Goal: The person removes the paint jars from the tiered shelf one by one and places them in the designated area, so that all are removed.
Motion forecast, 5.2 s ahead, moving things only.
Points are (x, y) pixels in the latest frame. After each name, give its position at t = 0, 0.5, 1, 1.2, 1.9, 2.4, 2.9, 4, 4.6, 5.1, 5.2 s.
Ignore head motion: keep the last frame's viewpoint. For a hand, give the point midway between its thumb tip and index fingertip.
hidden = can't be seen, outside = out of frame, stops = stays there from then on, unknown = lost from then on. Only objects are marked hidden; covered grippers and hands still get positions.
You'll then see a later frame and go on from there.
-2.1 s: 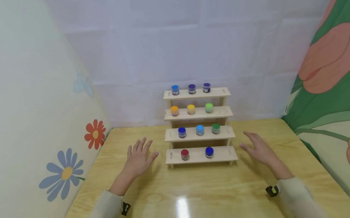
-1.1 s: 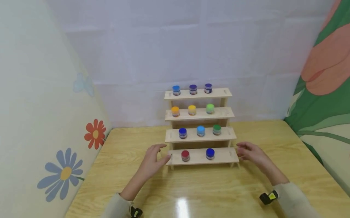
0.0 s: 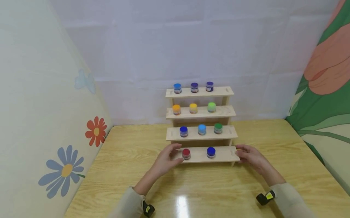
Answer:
red-lidded paint jar: (186, 154) (186, 154) (187, 154) (186, 154) (173, 155) (160, 153) (157, 148) (156, 139) stops
left hand: (172, 151) (175, 151) (177, 153) (177, 153) (165, 153) (152, 152) (149, 146) (147, 137) (147, 134) (159, 140) (163, 142)

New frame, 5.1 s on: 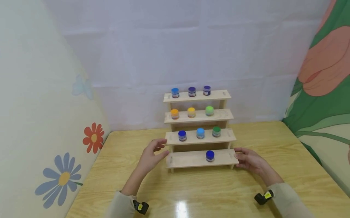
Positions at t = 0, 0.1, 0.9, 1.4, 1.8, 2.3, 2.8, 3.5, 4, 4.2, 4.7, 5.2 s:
dark blue paint jar: (210, 156) (210, 156) (210, 156) (210, 156) (210, 156) (210, 156) (208, 156) (189, 159) (171, 158) (164, 156) (152, 151) (148, 147)
left hand: (158, 145) (162, 147) (190, 153) (196, 153) (200, 154) (201, 155) (198, 156) (180, 158) (164, 157) (157, 155) (144, 150) (140, 146)

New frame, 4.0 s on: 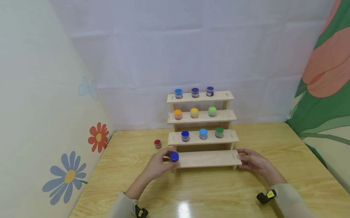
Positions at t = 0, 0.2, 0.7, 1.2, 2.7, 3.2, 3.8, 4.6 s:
dark blue paint jar: (174, 157) (167, 156) (155, 151) (151, 147) (150, 144) stops
left hand: (167, 157) (160, 155) (147, 149) (143, 146) (142, 139) (153, 134) (165, 133) (176, 133)

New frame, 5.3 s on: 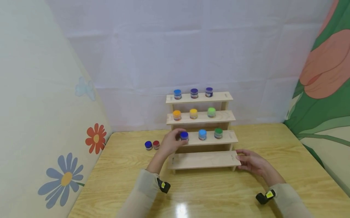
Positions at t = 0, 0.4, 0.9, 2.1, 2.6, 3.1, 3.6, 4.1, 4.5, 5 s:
dark blue paint jar: (184, 136) (181, 136) (168, 135) (147, 143) (142, 144) (138, 145) stops
left hand: (175, 135) (173, 135) (161, 134) (140, 141) (134, 142) (130, 143) (131, 144) (130, 138) (143, 132) (159, 131)

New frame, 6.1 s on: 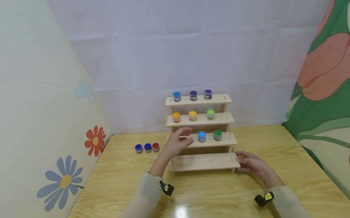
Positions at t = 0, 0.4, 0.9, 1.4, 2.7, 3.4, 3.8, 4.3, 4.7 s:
light blue paint jar: (202, 137) (202, 137) (202, 137) (202, 136) (181, 140) (158, 142) (153, 145) (153, 152) (155, 155)
left hand: (181, 134) (185, 133) (189, 131) (191, 133) (173, 140) (150, 141) (146, 144) (145, 151) (147, 154)

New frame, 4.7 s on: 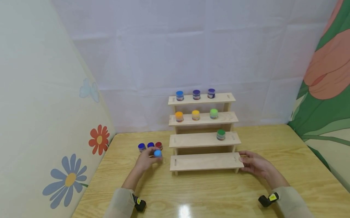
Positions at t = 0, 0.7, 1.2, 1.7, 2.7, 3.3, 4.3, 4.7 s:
left hand: (150, 153) (150, 155) (149, 152) (158, 141) (181, 134) (193, 133) (206, 131) (210, 131)

